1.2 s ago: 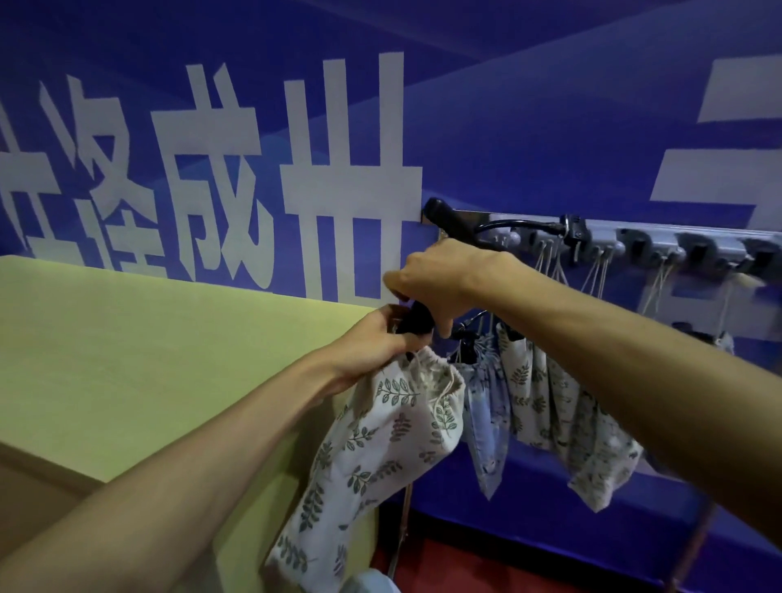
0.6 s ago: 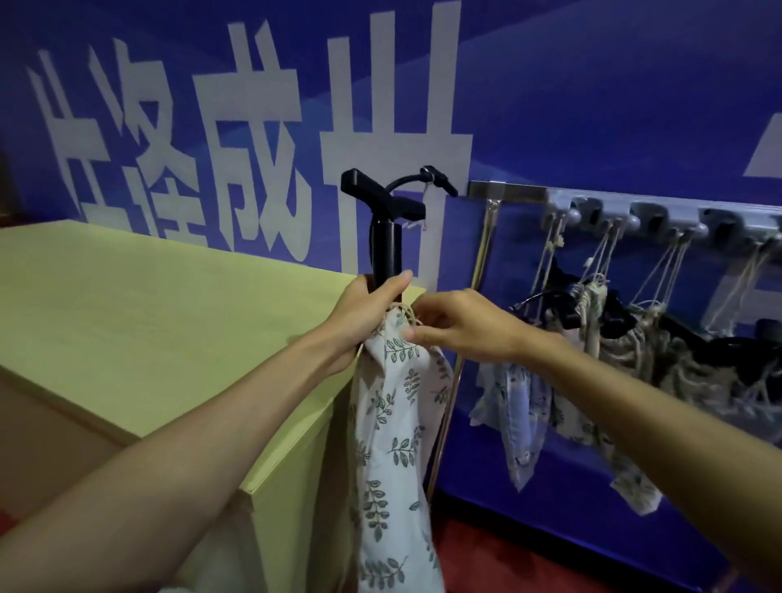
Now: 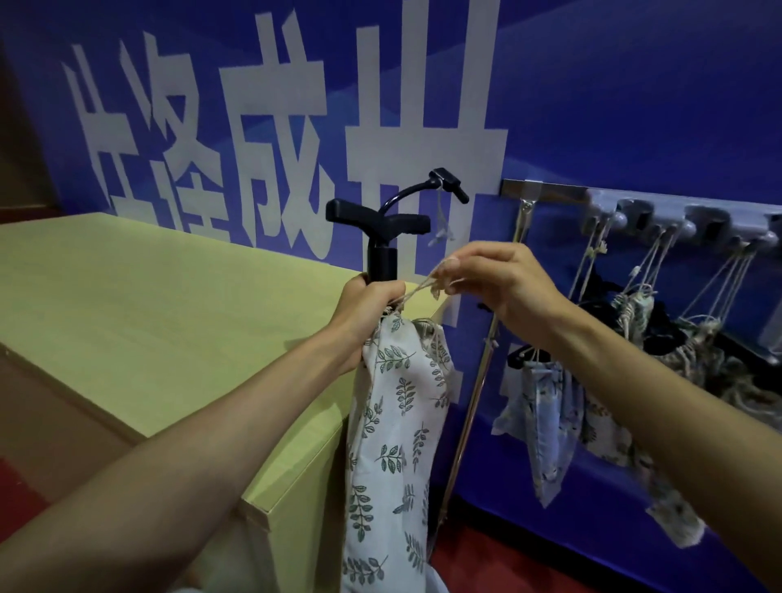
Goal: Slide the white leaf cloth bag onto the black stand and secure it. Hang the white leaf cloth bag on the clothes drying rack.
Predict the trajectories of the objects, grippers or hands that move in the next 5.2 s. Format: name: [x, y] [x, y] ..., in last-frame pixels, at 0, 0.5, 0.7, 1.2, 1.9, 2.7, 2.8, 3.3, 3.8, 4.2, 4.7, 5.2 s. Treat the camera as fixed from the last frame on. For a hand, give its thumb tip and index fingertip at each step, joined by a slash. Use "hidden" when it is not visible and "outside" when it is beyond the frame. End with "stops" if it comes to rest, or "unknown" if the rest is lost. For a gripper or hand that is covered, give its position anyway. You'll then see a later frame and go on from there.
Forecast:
white leaf-print drawstring bag: [391, 450] [395, 439] [393, 439] [392, 439] [403, 441] [405, 450] [404, 451] [398, 452] [399, 453] [399, 454] [397, 453] [470, 442]
black T-handled air pump (stand): [382, 251] [381, 249] [380, 250] [387, 255] [380, 263] [385, 274] [384, 274] [381, 274] [387, 271] [373, 270] [378, 272] [421, 294]
left hand: [399, 302]/[390, 298] [407, 291]/[395, 297] [406, 295]/[392, 298] [410, 298]/[396, 295] [402, 300]/[386, 301] [407, 303]/[393, 303] [406, 304]/[392, 306] [405, 304]/[390, 306] [413, 299]/[399, 302] [407, 291]/[391, 304] [411, 286]/[392, 298] [457, 300]/[444, 329]
right hand: [443, 265]/[436, 276] [428, 295]/[441, 302] [416, 324]/[424, 315] [430, 312]/[434, 311] [439, 287]/[450, 303] [445, 287]/[433, 289] [443, 286]/[431, 290] [461, 307]/[447, 300] [412, 292]/[417, 311] [395, 328]/[396, 339] [434, 297]/[431, 311] [494, 238]/[500, 256]

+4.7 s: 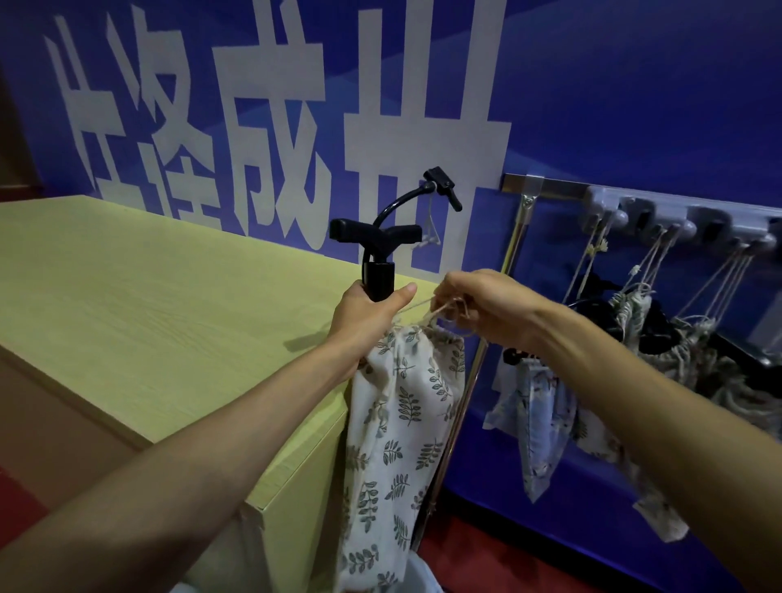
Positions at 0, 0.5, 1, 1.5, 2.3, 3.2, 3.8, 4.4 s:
white leaf-print drawstring bag: [395, 450] [470, 440] [486, 481] [555, 526] [571, 491] [732, 124] outside outside
black T-handled air pump (stand): [378, 265] [422, 289] [476, 359] [593, 345] [545, 413] [678, 111] outside outside
left hand: [412, 281]/[392, 293] [458, 295]/[444, 325] [466, 366]/[450, 381] [590, 334]/[585, 336] [587, 320]/[601, 328] [757, 95]/[776, 81] outside outside
right hand: [435, 293]/[433, 307] [499, 234]/[506, 253] [514, 217]/[509, 216] [576, 213]/[576, 212] [590, 262]/[582, 254] [779, 76]/outside outside outside

